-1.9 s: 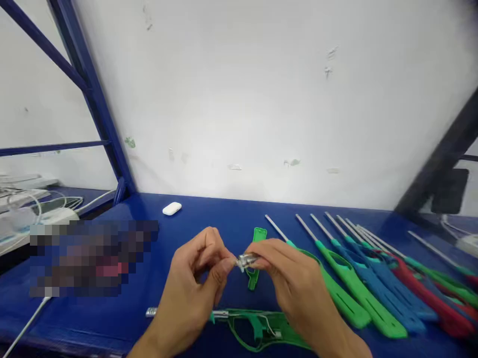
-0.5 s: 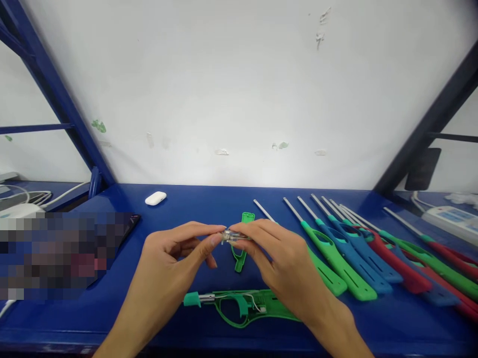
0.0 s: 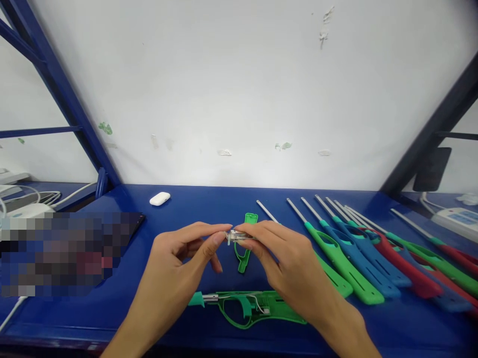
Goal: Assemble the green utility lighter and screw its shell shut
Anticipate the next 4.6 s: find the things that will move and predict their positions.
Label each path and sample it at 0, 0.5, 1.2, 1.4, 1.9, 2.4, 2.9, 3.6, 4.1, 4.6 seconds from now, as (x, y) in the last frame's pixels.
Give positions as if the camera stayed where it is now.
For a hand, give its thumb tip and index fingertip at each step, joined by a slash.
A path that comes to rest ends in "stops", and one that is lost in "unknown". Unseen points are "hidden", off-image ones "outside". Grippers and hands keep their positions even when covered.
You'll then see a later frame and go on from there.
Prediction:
clear fuel tank with white valve: (240, 236) (242, 237) (274, 224) (295, 225) (277, 285) (283, 299) (277, 297) (269, 300) (260, 308) (272, 295)
left hand: (226, 232)/(231, 232) (226, 233)/(234, 232) (237, 268)/(247, 274) (231, 285)/(246, 282) (225, 296)/(242, 297) (223, 293)/(241, 298) (224, 295)/(243, 294) (229, 288)/(243, 299) (207, 302)/(237, 293) (237, 293)/(249, 290)
right hand: (244, 241)/(233, 236) (246, 238)/(235, 238) (283, 212)/(275, 234) (292, 218)/(300, 253) (260, 287)/(265, 298) (272, 286)/(271, 305) (268, 283)/(268, 301) (270, 284)/(260, 299) (269, 286)/(253, 303) (267, 274)/(262, 297)

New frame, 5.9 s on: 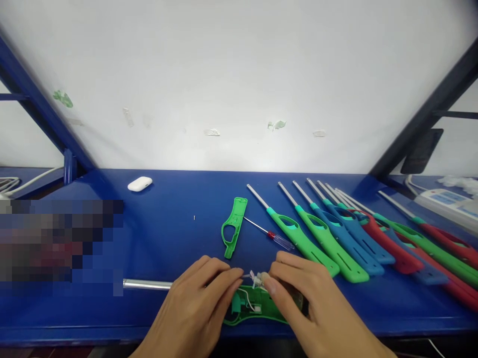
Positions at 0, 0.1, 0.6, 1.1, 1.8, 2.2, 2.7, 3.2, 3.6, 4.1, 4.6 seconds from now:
clear fuel tank with white valve: (272, 283) (271, 283) (273, 282) (272, 276) (272, 282) (270, 285) (269, 287) (268, 285) (268, 284) (267, 297) (267, 295)
left hand: (232, 277)/(249, 277) (232, 276)/(249, 276) (233, 278)/(248, 276) (235, 278)/(248, 277) (234, 279)/(250, 279) (234, 284)/(249, 288) (229, 289)/(247, 292) (233, 279)/(247, 288) (236, 278)/(247, 286) (232, 306)/(245, 291) (222, 305)/(234, 281)
right hand: (263, 280)/(266, 290) (264, 281)/(268, 294) (263, 277)/(268, 300) (267, 276)/(260, 270) (265, 282)/(258, 278) (271, 289)/(254, 278) (271, 290)/(250, 280) (267, 288)/(253, 276) (263, 287)/(253, 274) (270, 299)/(253, 295) (273, 295)/(256, 287)

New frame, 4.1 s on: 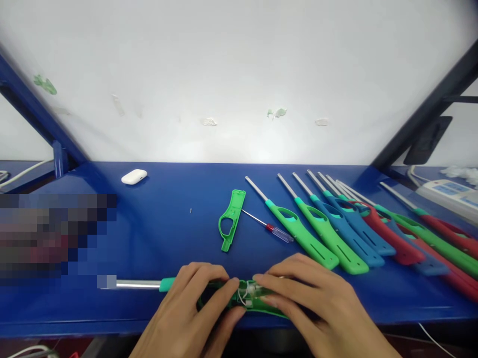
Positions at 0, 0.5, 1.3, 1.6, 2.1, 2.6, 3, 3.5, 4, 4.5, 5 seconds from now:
clear fuel tank with white valve: (264, 289) (265, 288) (263, 290) (262, 292) (263, 297) (264, 291) (264, 289) (265, 288) (266, 288) (265, 287) (268, 280)
left hand: (229, 298)/(242, 284) (218, 297)/(231, 274) (201, 295)/(225, 289) (198, 303)/(227, 286) (197, 304)/(234, 292) (198, 302)/(245, 285) (200, 301)/(244, 285) (203, 299)/(243, 289) (205, 296)/(245, 287) (206, 296)/(244, 287) (201, 294)/(240, 276)
right hand: (267, 291)/(250, 288) (271, 288)/(254, 280) (268, 293)/(248, 286) (265, 299)/(244, 293) (272, 307)/(257, 305) (277, 290)/(252, 293) (280, 289)/(250, 287) (287, 310)/(257, 282) (284, 308)/(255, 283) (289, 316)/(256, 292) (291, 284)/(256, 281)

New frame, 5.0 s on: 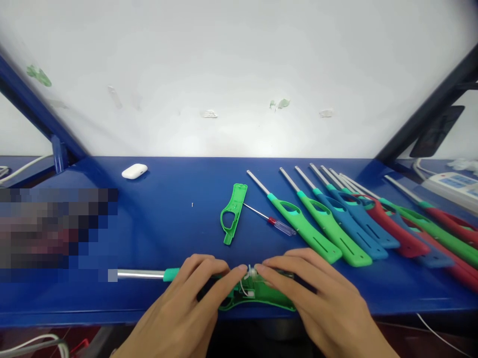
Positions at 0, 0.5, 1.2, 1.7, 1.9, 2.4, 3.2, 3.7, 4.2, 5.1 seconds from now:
clear fuel tank with white valve: (270, 272) (270, 271) (271, 270) (270, 268) (271, 272) (269, 279) (266, 282) (266, 282) (270, 281) (263, 276)
left hand: (203, 286)/(242, 269) (203, 289)/(243, 271) (202, 289)/(241, 271) (202, 290)/(243, 271) (203, 286)/(242, 268) (202, 290)/(245, 280) (203, 286)/(246, 286) (201, 289)/(244, 287) (202, 287)/(245, 284) (200, 284)/(238, 277)
right hand: (293, 277)/(258, 274) (291, 276)/(256, 274) (293, 277)/(256, 271) (287, 283)/(253, 269) (296, 278)/(253, 273) (293, 288)/(250, 279) (282, 284)/(259, 288) (300, 325)/(268, 287) (311, 294)/(287, 274) (295, 299)/(273, 285)

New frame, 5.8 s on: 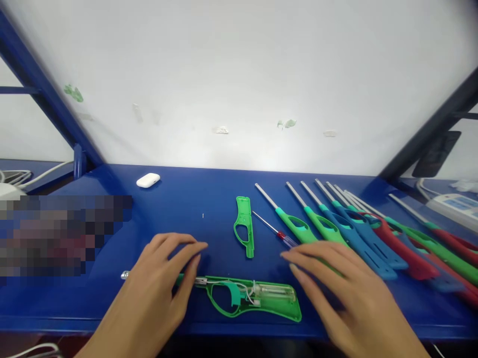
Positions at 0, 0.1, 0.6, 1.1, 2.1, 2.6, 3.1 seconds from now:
green lighter shell cover: (244, 226) (244, 226) (244, 226) (239, 226) (254, 296) (248, 293) (247, 296)
left hand: (196, 258)/(207, 246) (188, 239)/(195, 228) (213, 275)/(231, 270) (218, 278)/(230, 289) (211, 295)/(218, 254) (202, 275)/(215, 270) (201, 279)/(219, 271)
right hand: (300, 271)/(282, 258) (286, 249)/(269, 237) (273, 242)/(240, 233) (254, 235)/(245, 240) (248, 276)/(239, 271) (261, 309)/(249, 278) (260, 312)/(248, 284)

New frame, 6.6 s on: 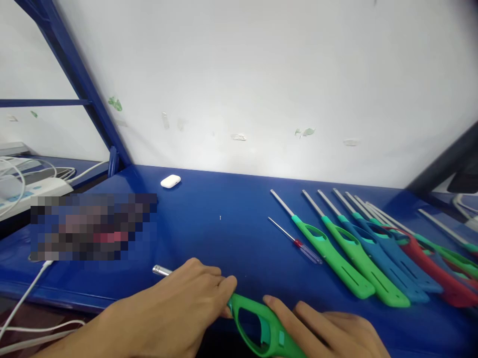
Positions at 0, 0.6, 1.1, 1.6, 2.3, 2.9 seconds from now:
green lighter body with metal nozzle: (253, 321) (259, 319) (255, 300) (253, 282) (250, 287) (236, 273)
green lighter shell cover: (275, 332) (283, 329) (275, 305) (272, 296) (259, 289) (253, 275)
left hand: (188, 317)/(215, 320) (215, 298)/(226, 308) (228, 292)/(249, 282) (217, 281)/(245, 272) (229, 280)/(255, 285) (233, 281)/(248, 267)

